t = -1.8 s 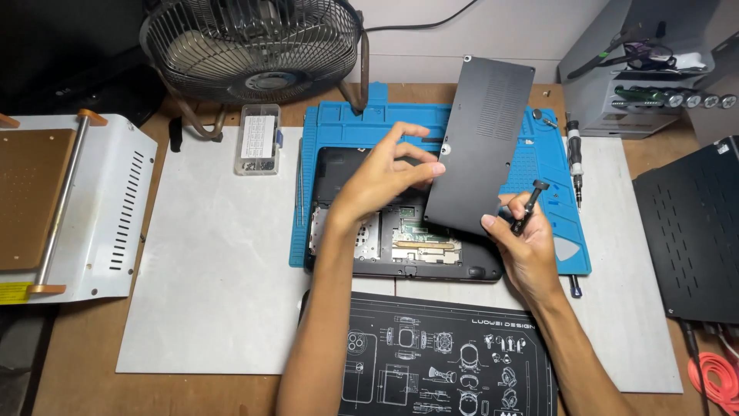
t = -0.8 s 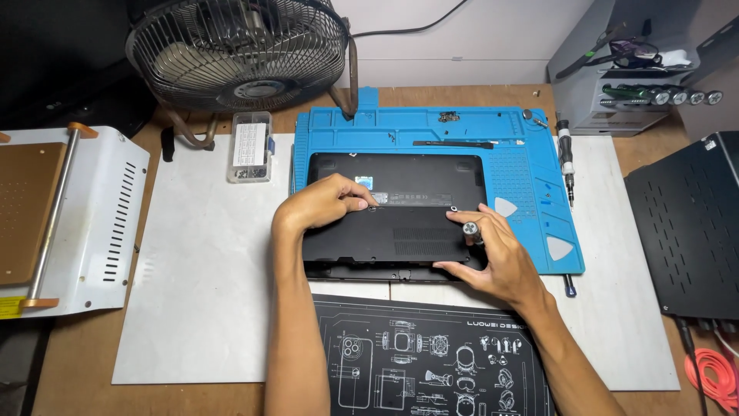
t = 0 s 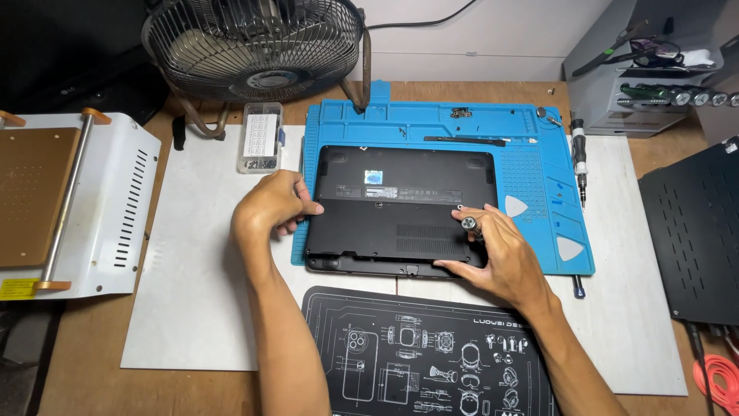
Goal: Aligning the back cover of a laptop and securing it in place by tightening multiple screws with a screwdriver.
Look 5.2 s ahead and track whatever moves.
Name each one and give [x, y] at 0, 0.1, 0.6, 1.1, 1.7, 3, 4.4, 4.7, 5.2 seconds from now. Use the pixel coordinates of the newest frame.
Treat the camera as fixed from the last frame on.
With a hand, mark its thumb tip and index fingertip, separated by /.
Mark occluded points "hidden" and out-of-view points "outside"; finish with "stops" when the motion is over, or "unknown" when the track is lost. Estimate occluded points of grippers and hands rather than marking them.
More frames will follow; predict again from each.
black precision screwdriver: [472, 228] [468, 230] [451, 238] [442, 241] [446, 241] [462, 280] [446, 296] [448, 294] [477, 290]
left hand: [318, 213]/[305, 211] [318, 214]/[306, 213] [314, 207]/[307, 204] [314, 236]/[329, 211] [352, 276]/[330, 241] [424, 284]/[420, 248] [433, 278]/[429, 264] [432, 279]/[427, 264] [432, 279]/[414, 237]
right hand: [439, 258]/[466, 238] [436, 264]/[464, 242] [422, 281]/[455, 245] [420, 281]/[448, 246] [422, 280]/[448, 244] [456, 284]/[471, 278] [444, 285]/[454, 285] [446, 284]/[455, 285] [475, 300]/[479, 289]

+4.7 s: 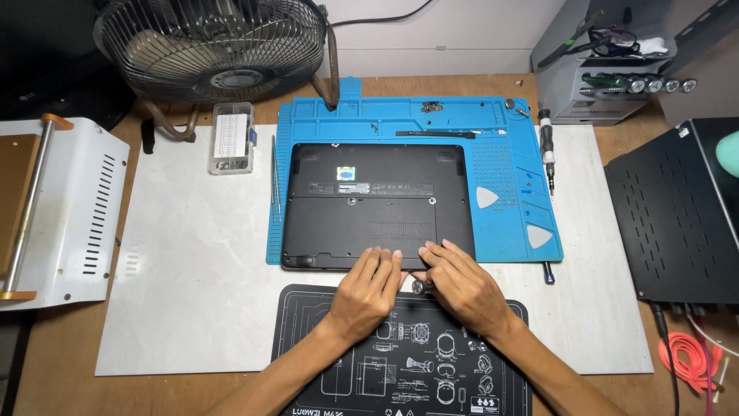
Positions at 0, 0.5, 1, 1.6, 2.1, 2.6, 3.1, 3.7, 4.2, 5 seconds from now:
black precision screwdriver: [421, 285] [450, 280] [473, 255] [461, 250] [501, 235] [512, 194] [402, 131] [401, 135] stops
left hand: [405, 271]/[400, 257] [406, 271]/[386, 230] [407, 276]/[391, 219] [398, 224]/[394, 183] [392, 181]/[386, 146] [381, 166]/[371, 141] [380, 167]/[370, 142] [379, 166]/[369, 141] [375, 171]/[365, 147] [368, 169]/[368, 168]
right hand: [419, 275]/[428, 276] [447, 289]/[453, 279] [464, 256]/[462, 242] [452, 254]/[448, 241] [491, 232]/[482, 223] [501, 198]/[508, 181] [394, 137]/[396, 124] [393, 141]/[393, 129] [400, 132]/[394, 130] [396, 138]/[392, 130]

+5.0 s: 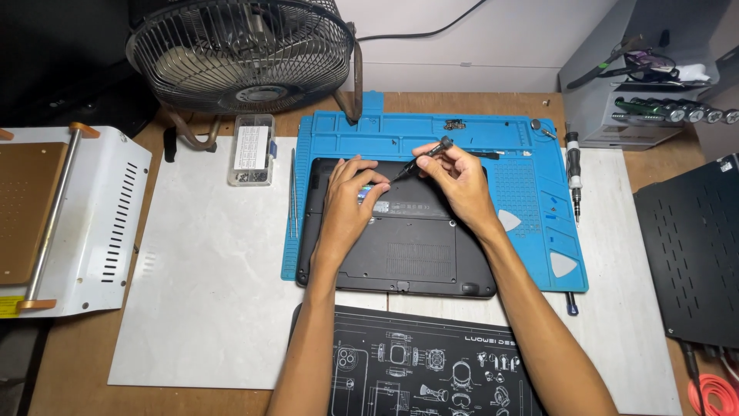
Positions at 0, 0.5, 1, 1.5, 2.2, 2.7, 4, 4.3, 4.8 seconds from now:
black precision screwdriver: [421, 159] [419, 160] [417, 158] [415, 159] [477, 204] [470, 207] stops
right hand: [419, 159]/[415, 150] [417, 161]/[414, 146] [414, 159]/[412, 143] [411, 165]/[410, 146] [474, 211]/[502, 184] [467, 215]/[487, 195] [458, 220]/[484, 203] stops

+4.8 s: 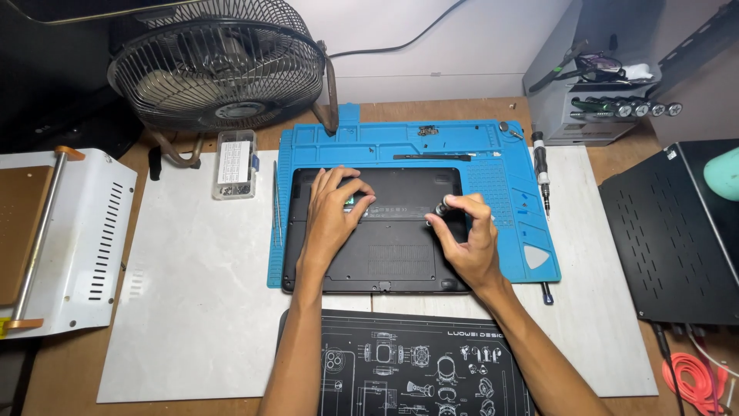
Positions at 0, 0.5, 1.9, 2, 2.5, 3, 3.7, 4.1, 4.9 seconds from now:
black precision screwdriver: [442, 208] [437, 201] [476, 209] [474, 204] [479, 199] stops
left hand: [375, 199]/[371, 197] [371, 198]/[368, 198] [370, 198]/[365, 197] [370, 198]/[365, 197] [369, 198]/[366, 197] [369, 198]/[366, 197] [369, 198]/[366, 196] [369, 198]/[366, 197] [330, 179]/[329, 180]
right hand: [432, 219]/[451, 201] [433, 212]/[439, 196] [459, 214]/[483, 200] [461, 210]/[483, 193] [465, 206]/[492, 187] [462, 208]/[486, 192] [477, 204]/[489, 187] [473, 205]/[489, 181] [475, 199]/[508, 180]

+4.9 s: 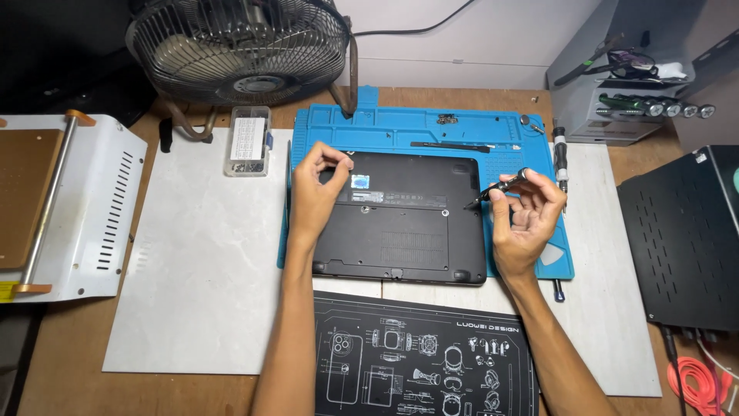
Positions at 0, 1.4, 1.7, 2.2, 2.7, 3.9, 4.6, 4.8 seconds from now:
black precision screwdriver: [498, 190] [296, 183] [295, 184] [298, 184] [295, 188] [292, 190] [332, 154] [346, 147]
left hand: [348, 162]/[347, 163] [293, 155]/[288, 152] [291, 155]/[287, 151] [292, 155]/[287, 151] [292, 155]/[287, 151] [292, 155]/[287, 151] [301, 157]/[296, 147] [313, 161]/[307, 147]
right hand: [496, 190]/[532, 173] [295, 184]/[294, 169] [294, 185]/[291, 175] [288, 190]/[296, 174] [290, 197]/[291, 176] [285, 202]/[285, 179] [335, 157]/[366, 130] [350, 150]/[383, 128]

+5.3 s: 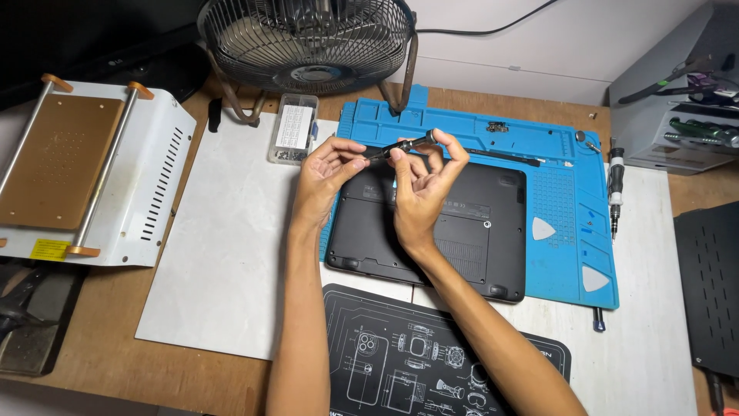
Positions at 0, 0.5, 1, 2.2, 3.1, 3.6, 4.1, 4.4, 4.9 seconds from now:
black precision screwdriver: [400, 147] [421, 145] [426, 144] [440, 178] [414, 194] [412, 195] [391, 217] [412, 197] [413, 191]
left hand: [365, 161]/[361, 147] [364, 163]/[350, 137] [357, 165]/[338, 145] [338, 145]/[348, 151] [332, 136]/[349, 151] [336, 137]/[350, 152] stops
right hand: [399, 150]/[439, 132] [415, 145]/[461, 133] [419, 145]/[464, 134] [446, 182]/[476, 152] [410, 205]/[418, 179] [408, 206]/[416, 181] [395, 224]/[390, 209] [405, 210]/[414, 184] [411, 204]/[416, 178]

